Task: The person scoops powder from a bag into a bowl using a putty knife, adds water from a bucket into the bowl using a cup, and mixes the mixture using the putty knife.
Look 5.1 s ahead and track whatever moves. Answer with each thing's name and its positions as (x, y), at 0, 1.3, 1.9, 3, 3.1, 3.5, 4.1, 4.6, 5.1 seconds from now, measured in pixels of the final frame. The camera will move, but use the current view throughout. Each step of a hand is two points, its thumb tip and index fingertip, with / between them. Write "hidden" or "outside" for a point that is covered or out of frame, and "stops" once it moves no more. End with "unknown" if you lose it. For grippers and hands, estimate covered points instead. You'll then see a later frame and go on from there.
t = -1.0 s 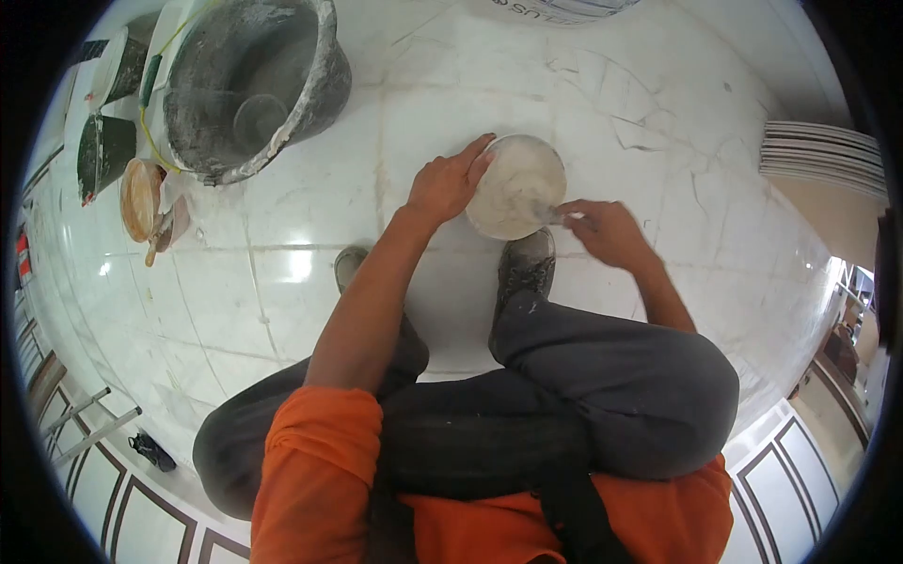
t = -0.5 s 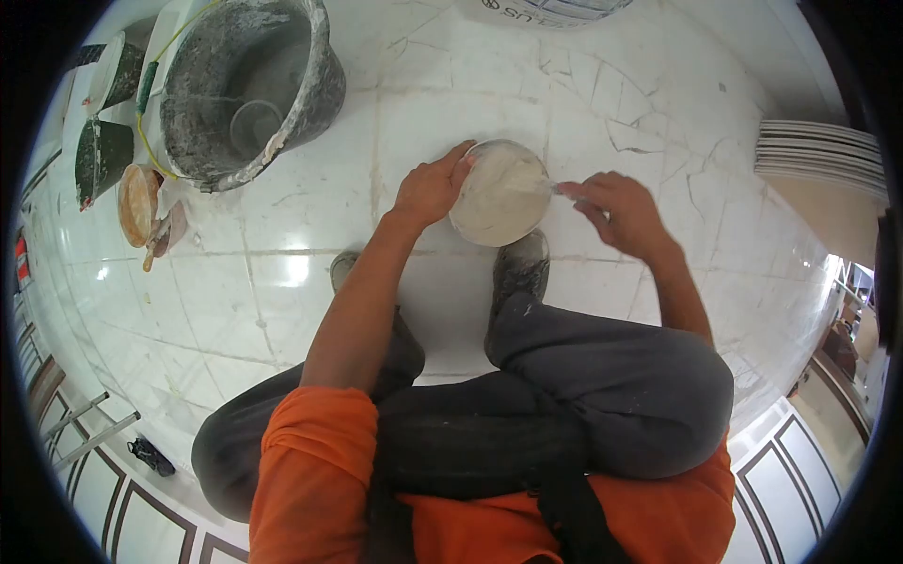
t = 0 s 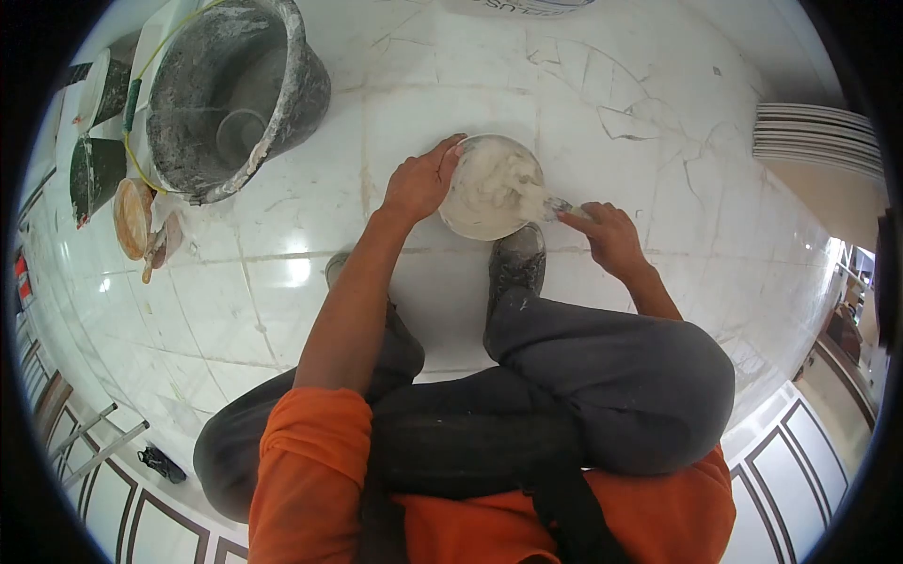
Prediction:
metal putty knife: (555, 206) (571, 217) (541, 210) (572, 186) (575, 186) (571, 186) (568, 198) (536, 238) (533, 208)
left hand: (459, 148)/(458, 138) (450, 151)/(449, 144) (449, 150)/(449, 142) (452, 145)/(447, 152) (457, 145)/(443, 163) (466, 145)/(440, 174) (487, 142)/(454, 164) (476, 142)/(447, 164) (469, 140)/(443, 162)
right hand: (592, 230)/(561, 214) (563, 218)/(567, 204) (547, 215)/(547, 207) (579, 206)/(583, 195) (583, 205)/(587, 196) (589, 202)/(592, 194) (581, 213)/(583, 212) (543, 248)/(546, 261) (547, 227)/(544, 208)

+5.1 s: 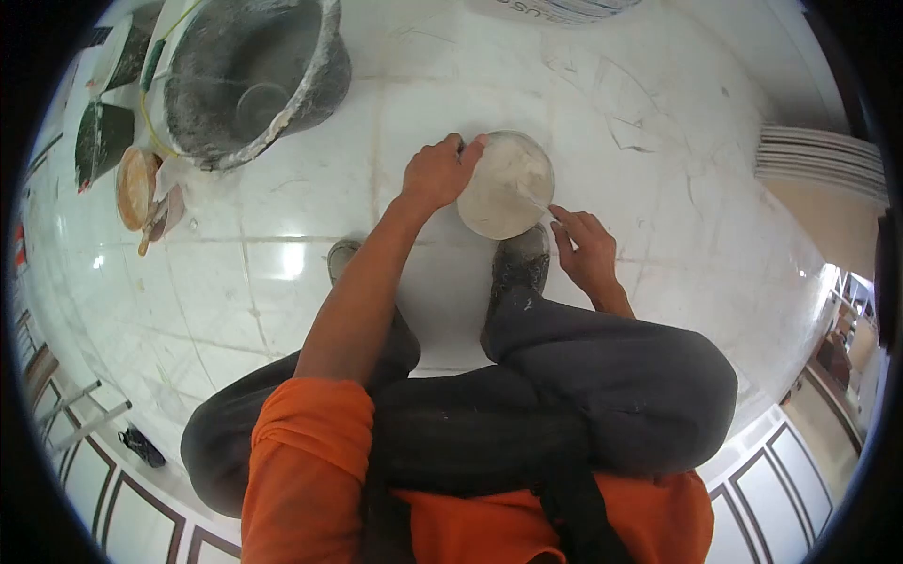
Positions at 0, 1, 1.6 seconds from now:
round bowl of white paste: (505, 185) (501, 184) (482, 155)
metal putty knife: (543, 207) (574, 215) (634, 183)
left hand: (486, 135)/(457, 156) (473, 138)/(450, 163) (441, 111)/(427, 137)
right hand: (555, 227)/(553, 208) (573, 222)/(569, 200) (633, 200)/(631, 181)

